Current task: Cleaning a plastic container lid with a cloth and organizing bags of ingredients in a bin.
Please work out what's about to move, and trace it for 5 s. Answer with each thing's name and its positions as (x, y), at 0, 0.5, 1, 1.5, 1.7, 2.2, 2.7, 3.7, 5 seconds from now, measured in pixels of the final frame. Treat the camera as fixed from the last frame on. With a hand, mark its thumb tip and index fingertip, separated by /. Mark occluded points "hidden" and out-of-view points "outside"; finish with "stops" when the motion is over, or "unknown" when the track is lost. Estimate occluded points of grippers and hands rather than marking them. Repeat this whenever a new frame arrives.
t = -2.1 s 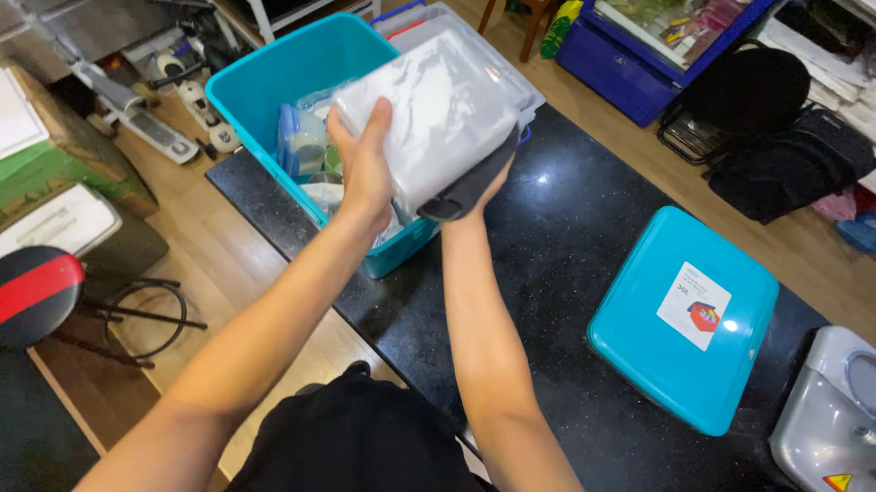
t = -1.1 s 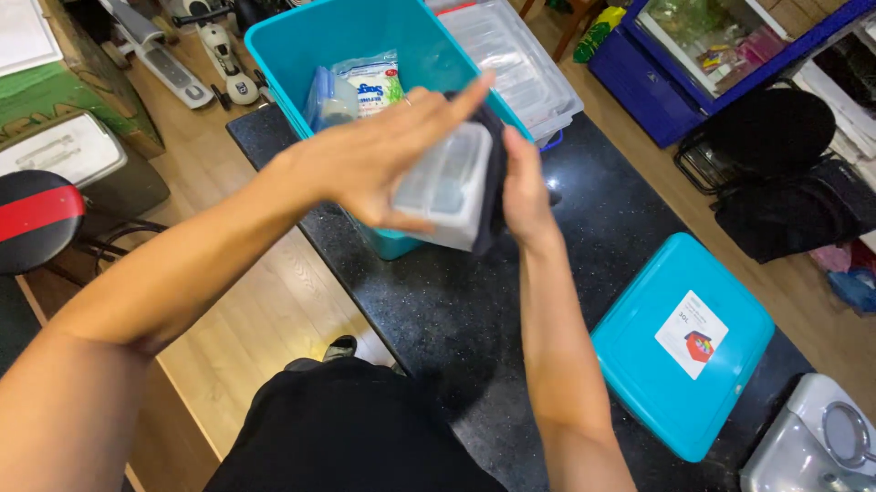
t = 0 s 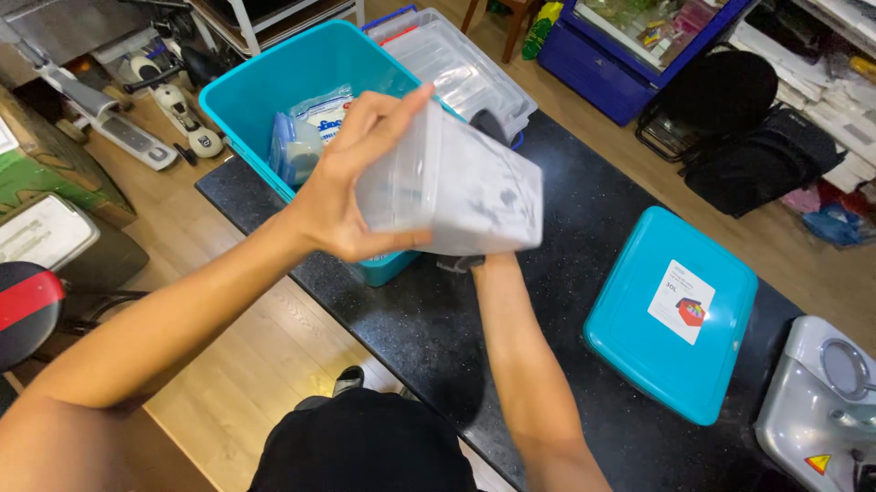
clear plastic container with lid: (452, 184) (461, 185) (543, 163) (519, 156) (526, 156) (565, 185) stops
dark gray cloth: (472, 260) (526, 199) (497, 274) (498, 342) (486, 352) (493, 286) (465, 281) stops
clear bag of brown sugar: hidden hidden hidden (392, 170) (392, 170) (392, 170) (392, 170) (372, 172) (412, 185)
left hand: (428, 251)/(429, 97) (451, 213)/(436, 85) (544, 195)/(547, 75) (547, 170)/(535, 108) (557, 169)/(535, 104) (445, 117)/(444, 103) (384, 183)/(401, 152) (377, 149)/(368, 140) (378, 191)/(391, 166)
right hand: (511, 177)/(481, 147) (547, 196)/(504, 170) (542, 249)/(513, 226) (537, 341)/(513, 313) (524, 346)/(501, 321) (523, 282)/(501, 259) (484, 317)/(501, 306) (482, 321)/(480, 315) (490, 337)/(486, 328)

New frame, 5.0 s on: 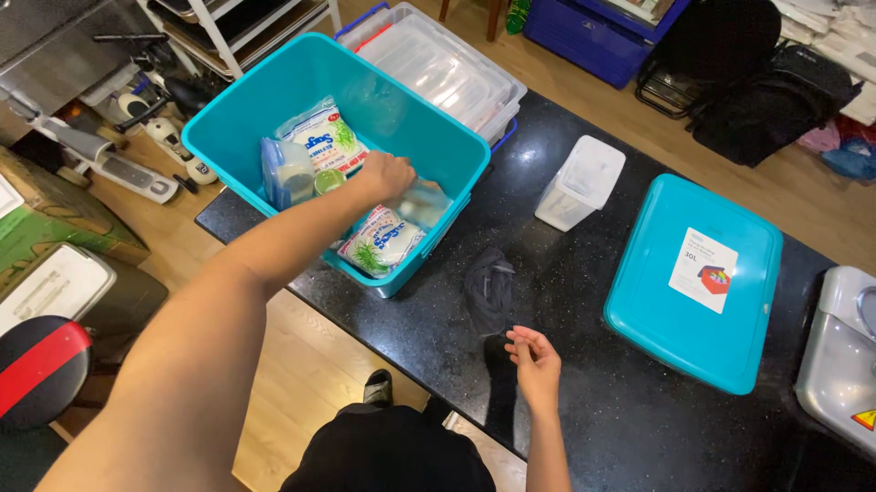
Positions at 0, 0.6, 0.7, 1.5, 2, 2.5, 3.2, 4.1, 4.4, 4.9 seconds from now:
clear bag of brown sugar: (422, 200) (422, 165) (415, 172) (415, 172) (415, 172) hidden hidden hidden hidden hidden
white sugar bag: (381, 241) (381, 241) (381, 241) (373, 221) (379, 213) (410, 187) (410, 187) (390, 205) stops
left hand: (391, 205)/(401, 179) (409, 158)/(413, 140) (413, 190)/(409, 181) (386, 194)/(378, 189) (396, 168)/(382, 170) (384, 165)/(377, 149) (309, 125)/(299, 105) (289, 129)/(292, 130) (290, 119)/(292, 125) (303, 100)/(302, 84)
right hand: (520, 339)/(516, 330) (514, 338)/(509, 330) (513, 338)/(508, 330) (514, 335)/(509, 326) (509, 333)/(504, 325) (514, 335)/(509, 326) (508, 330)/(503, 320) (401, 189)/(416, 172) (410, 186)/(414, 185) (393, 176)/(405, 174)

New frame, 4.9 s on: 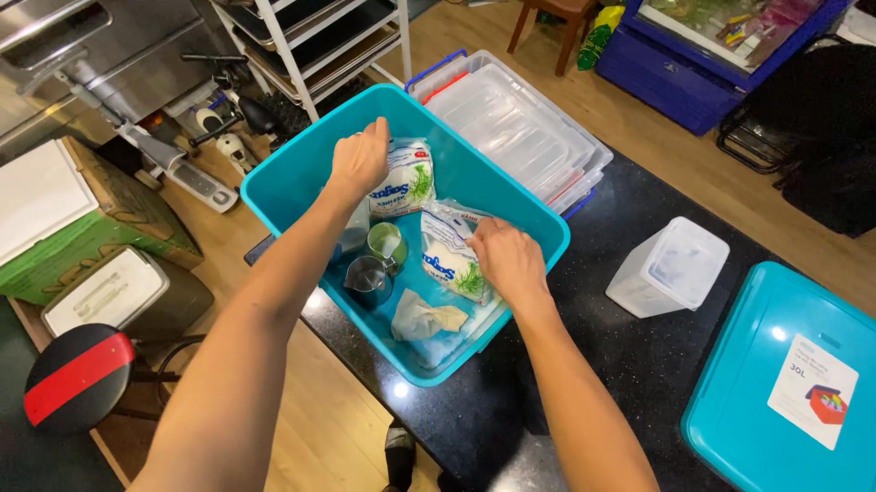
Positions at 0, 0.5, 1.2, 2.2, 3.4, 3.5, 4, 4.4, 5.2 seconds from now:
white sugar bag: (454, 254) (461, 232) (468, 218) (455, 202) (497, 243) (504, 243) (510, 219) (504, 181) (494, 191)
white sugar bag: (401, 180) (394, 163) stops
small clear tub with blue lid: (355, 225) (355, 225) (353, 206) (371, 238) stops
left hand: (376, 150)/(377, 135) (374, 166)/(366, 139) (367, 187)/(377, 176) (385, 269)/(314, 238) (524, 224)/(504, 199) (528, 219)/(508, 201) (539, 183)/(530, 177) (463, 115)/(468, 124) (474, 113)/(471, 140)
right hand: (469, 240)/(482, 238) (488, 223)/(492, 218) (484, 217)/(495, 199) (482, 192)/(486, 196) (511, 204)/(517, 206) (518, 198)/(520, 196) (581, 188)/(568, 169) (565, 213)/(516, 186) (552, 199)/(515, 184)

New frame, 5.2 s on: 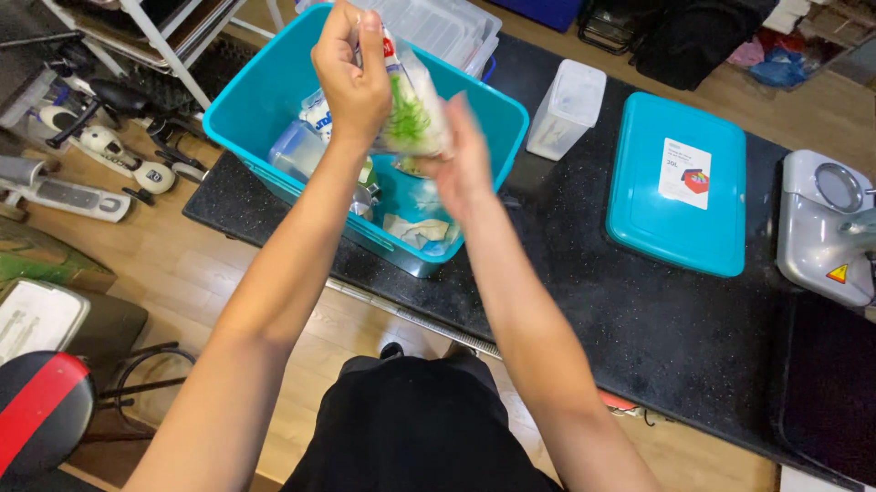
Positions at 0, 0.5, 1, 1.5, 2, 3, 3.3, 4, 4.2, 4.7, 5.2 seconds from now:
clear plastic container with lid: (567, 109) (567, 109) (567, 109) (544, 102) (560, 152) outside outside outside outside outside outside
white sugar bag: (408, 107) (411, 135) (401, 162) (338, 134) (326, 172) (748, 415) (749, 421) hidden hidden hidden hidden
left hand: (372, 14)/(375, 46) (380, 38)/(371, 69) (376, 57)/(377, 81) (291, 58)/(292, 91) (290, 95)/(294, 89) (762, 408)/(747, 399) (783, 423)/(800, 411) outside outside outside outside
right hand: (463, 99)/(425, 99) (435, 114)/(413, 132) (438, 123)/(374, 145) (512, 106)/(570, 99) (537, 173)/(602, 168) outside outside outside outside outside outside

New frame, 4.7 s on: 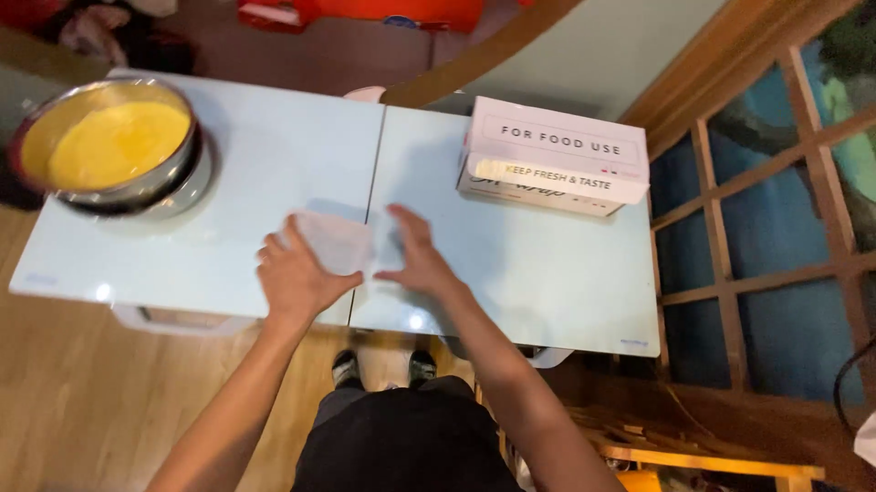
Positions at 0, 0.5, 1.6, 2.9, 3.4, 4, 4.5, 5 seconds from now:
clear plastic container with lid: (333, 245) (255, 227) (292, 218) (296, 231) (296, 226) (237, 266) stops
left hand: (359, 277)/(284, 216) (285, 257)/(197, 238) (350, 237)/(271, 201) (319, 241)/(281, 195) (305, 243)/(279, 211) (350, 244)/(353, 239) (581, 342)/(574, 369) outside
right hand: (377, 282)/(387, 210) (510, 173)/(558, 138) (322, 249)/(342, 196) (340, 254)/(360, 199) (345, 238)/(373, 182) (385, 212)/(405, 221) (547, 407)/(558, 383) outside

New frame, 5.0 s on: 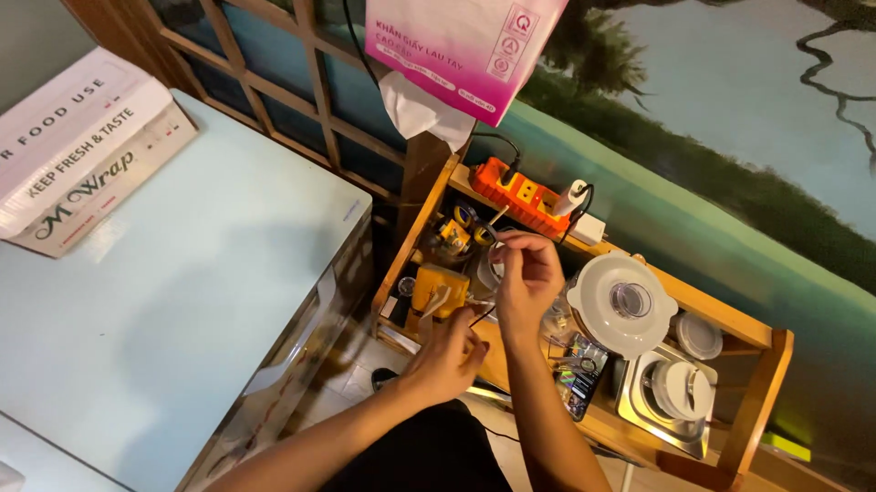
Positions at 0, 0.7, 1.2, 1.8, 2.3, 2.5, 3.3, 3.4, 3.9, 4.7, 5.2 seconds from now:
gray and white blender base: (493, 271) (519, 277) (519, 282) (518, 288) (528, 269) (534, 276) (554, 291) (559, 301) (561, 279) (579, 327) (540, 375)
yellow-orange tissue pack: (439, 291) (439, 291) (439, 291) (439, 291) (439, 291) (439, 291) (439, 291) (439, 291) (439, 291) (415, 273) (410, 257)
left hand: (485, 342)/(478, 312) (505, 298)/(503, 246) (514, 287)/(510, 272) (515, 290)/(493, 247) (509, 284)/(467, 257) (506, 284)/(473, 249) (550, 309)/(496, 260) (551, 309)/(498, 260) (547, 308)/(507, 266) (575, 331)/(529, 289) (530, 376)/(466, 363)
right hand: (513, 241)/(514, 243) (562, 203)/(561, 212) (508, 240)/(507, 239) (513, 293)/(509, 275) (511, 310)/(500, 281) (516, 300)/(510, 267) (559, 254)/(548, 237) (546, 287)/(524, 247) (453, 311)/(424, 269) (425, 261)/(419, 237) (434, 261)/(415, 232)

